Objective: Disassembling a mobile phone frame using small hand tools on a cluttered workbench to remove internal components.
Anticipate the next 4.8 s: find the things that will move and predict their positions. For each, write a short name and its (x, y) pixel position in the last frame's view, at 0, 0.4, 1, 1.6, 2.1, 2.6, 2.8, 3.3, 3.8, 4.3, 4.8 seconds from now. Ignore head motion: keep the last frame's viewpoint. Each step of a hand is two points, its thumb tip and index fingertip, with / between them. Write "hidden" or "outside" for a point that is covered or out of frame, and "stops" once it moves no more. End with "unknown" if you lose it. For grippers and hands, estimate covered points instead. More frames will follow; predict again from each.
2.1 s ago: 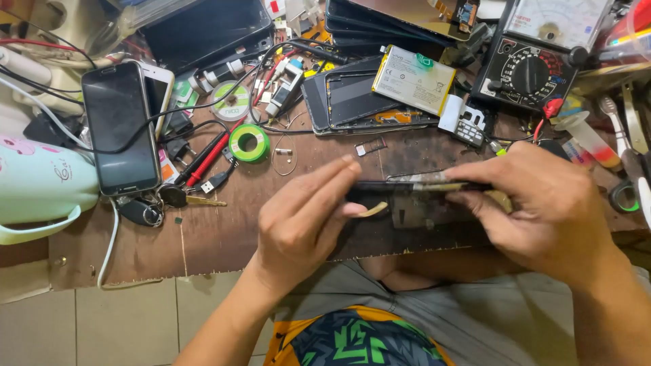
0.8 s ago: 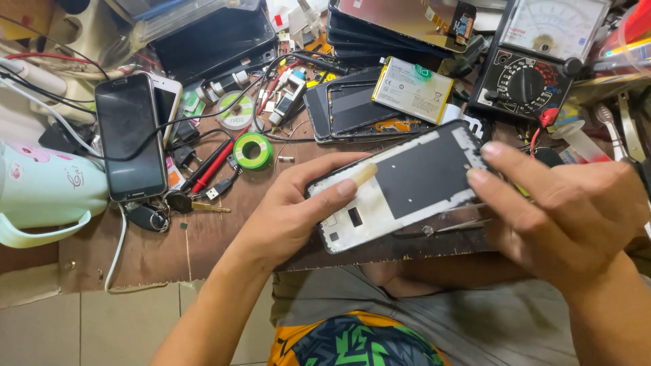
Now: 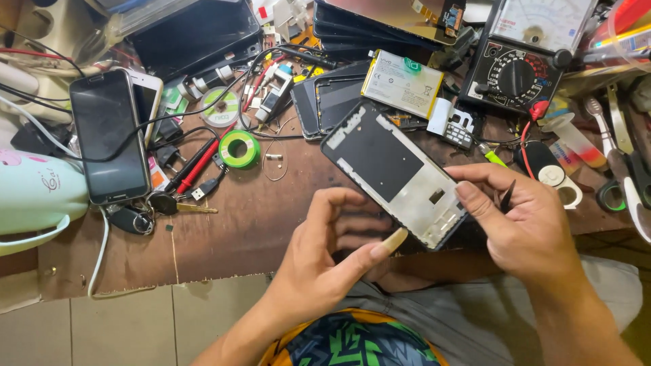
phone frame with silver and black plate: (395, 175) (398, 215) (378, 197) (383, 193) (382, 195) (381, 195) (382, 194) (386, 197) stops
metal tweezers: (507, 197) (486, 190) (459, 159) (454, 166) (484, 187) (518, 210) (523, 222) (492, 263) (489, 267) (479, 263) (484, 261)
left hand: (385, 247)/(361, 205) (396, 246)/(409, 228) (385, 223)/(395, 204) (384, 215)/(401, 198) (390, 214)/(400, 201) (396, 228)/(398, 206) (397, 227)/(399, 204) stops
right hand: (457, 186)/(448, 172) (451, 186)/(434, 187) (478, 167)/(453, 155) (490, 178)/(462, 163) (489, 175)/(463, 158) (495, 225)/(520, 186) (504, 217)/(498, 195) (473, 232)/(469, 220) (469, 238)/(465, 225) (461, 233)/(458, 216) (466, 233)/(461, 217)

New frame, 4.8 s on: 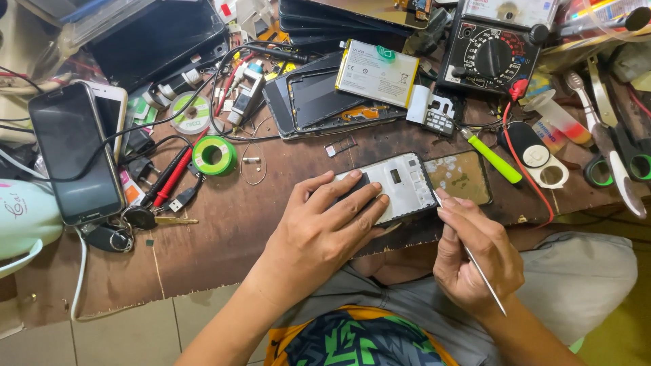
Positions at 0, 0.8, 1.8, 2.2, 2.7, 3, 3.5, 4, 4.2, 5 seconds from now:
metal tweezers: (470, 254) (465, 252) (453, 250) (453, 248) (451, 237) (451, 229) (452, 225) (453, 227) (449, 225) (456, 202)
right hand: (450, 227)/(445, 211) (444, 225)/(443, 208) (438, 220)/(437, 203) (439, 217)/(436, 202) (439, 197)/(431, 188) (438, 193)/(431, 182) (440, 189)/(431, 178) (439, 192)/(431, 181) (438, 192)/(428, 180) (433, 172)/(424, 157)

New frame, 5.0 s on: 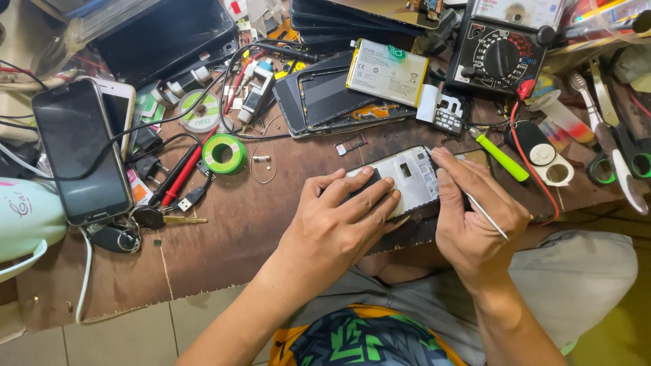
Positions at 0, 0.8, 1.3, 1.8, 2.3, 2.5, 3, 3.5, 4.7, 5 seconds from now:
phone frame with silver and black plate: (379, 189) (380, 189) (380, 190) (380, 189) (385, 185) (385, 189) (390, 194) stops
metal tweezers: (469, 197) (485, 170) (485, 192) (494, 192) (504, 188) (489, 183) (485, 190) (485, 191) (493, 168) (494, 154)
left hand: (397, 216)/(395, 197) (395, 216)/(396, 195) (393, 215)/(394, 197) (393, 216)/(394, 198) (401, 208)/(402, 189) (410, 216)/(409, 194) (420, 226)/(418, 198) (423, 222)/(423, 197) stops
right hand: (446, 168)/(437, 153) (455, 150)/(438, 150) (463, 164)/(446, 156) (467, 167)/(463, 153) (470, 165)/(467, 158) (456, 162)/(465, 159) (454, 163)/(465, 166) (457, 163)/(468, 164) (454, 144)/(457, 151) (450, 141)/(458, 148)

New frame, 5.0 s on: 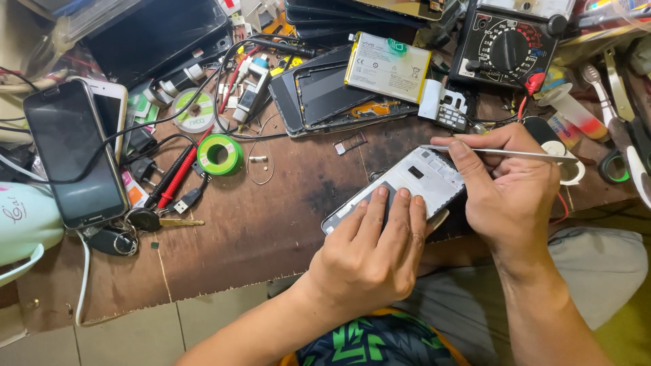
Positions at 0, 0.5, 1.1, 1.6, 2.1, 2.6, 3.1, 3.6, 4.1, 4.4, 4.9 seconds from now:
phone frame with silver and black plate: (392, 198) (392, 198) (393, 198) (388, 195) (381, 190) (378, 190) (380, 190) (386, 192) (389, 196) (388, 192) (384, 191)
metal tweezers: (499, 153) (512, 166) (496, 177) (498, 151) (502, 155) (507, 159) (504, 167) (499, 176) (497, 174) (501, 158) (499, 145)
left hand: (425, 225)/(420, 201) (426, 222)/(418, 197) (422, 227)/(422, 199) (417, 223)/(413, 199) (410, 217)/(401, 193) (404, 218)/(398, 195) (413, 215)/(401, 193) (415, 224)/(416, 194) (425, 221)/(423, 194) (416, 224)/(418, 195) (408, 222)/(409, 198)
right hand: (452, 139)/(461, 146) (474, 144)/(483, 151) (460, 149)/(462, 151) (448, 136)/(456, 146) (457, 140)/(466, 145) (463, 140)/(469, 150) (463, 146)/(468, 151) (461, 150)/(466, 154) (460, 150)/(458, 152) (454, 138)/(456, 146) (452, 132)/(460, 139)

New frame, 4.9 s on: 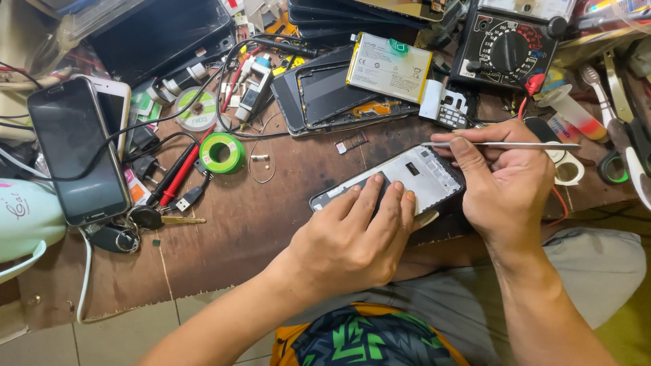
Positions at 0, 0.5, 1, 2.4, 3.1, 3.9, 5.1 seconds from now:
phone frame with silver and black plate: (386, 190) (383, 189) (379, 188) (362, 193) stops
metal tweezers: (500, 145) (503, 144) (498, 136) (435, 168) (453, 165) (496, 172) (466, 166)
left hand: (410, 221)/(411, 197) (420, 215)/(408, 196) (402, 211)/(401, 197) (373, 222)/(381, 205) (371, 215)/(377, 200) stops
right hand: (453, 133)/(462, 139) (456, 131)/(463, 136) (448, 130)/(457, 134) (418, 155)/(422, 159) (433, 122)/(440, 133) (466, 165)/(468, 163) (479, 168)/(466, 156)

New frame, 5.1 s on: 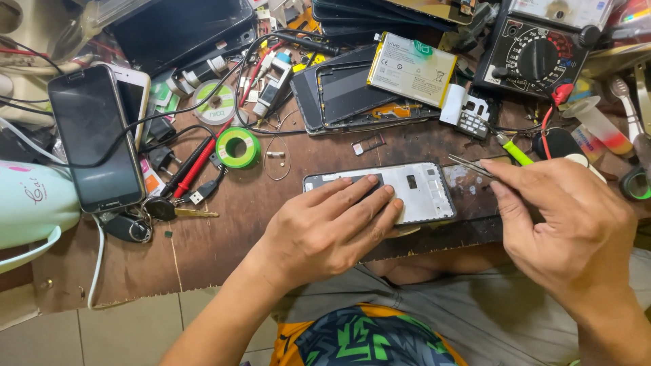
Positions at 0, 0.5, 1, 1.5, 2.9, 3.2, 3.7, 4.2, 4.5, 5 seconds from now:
phone frame with silver and black plate: (378, 197) (382, 198) (383, 194) (383, 195) (404, 207) (403, 208) (403, 208) (404, 209) (403, 209) (396, 207)
metal tweezers: (488, 174) (463, 179) (473, 181) (466, 178) (444, 148) (438, 149) (442, 150) (437, 151) (434, 158) (488, 169)
left hand: (395, 219)/(399, 206) (400, 220)/(405, 205) (371, 252)/(365, 192) (370, 240)/(353, 207) (404, 258)/(382, 220) (405, 261)/(383, 220) (406, 256)/(382, 219) (403, 259)/(383, 220) (404, 259)/(383, 219) (361, 254)/(362, 217)
right hand: (502, 177)/(489, 163) (500, 198)/(468, 175) (490, 193)/(477, 176) (488, 187)/(475, 171) (481, 164)/(452, 149) (468, 161)/(445, 151) (478, 167)/(449, 153) (468, 167)/(447, 151) (462, 173)/(440, 156) (502, 175)/(488, 159)

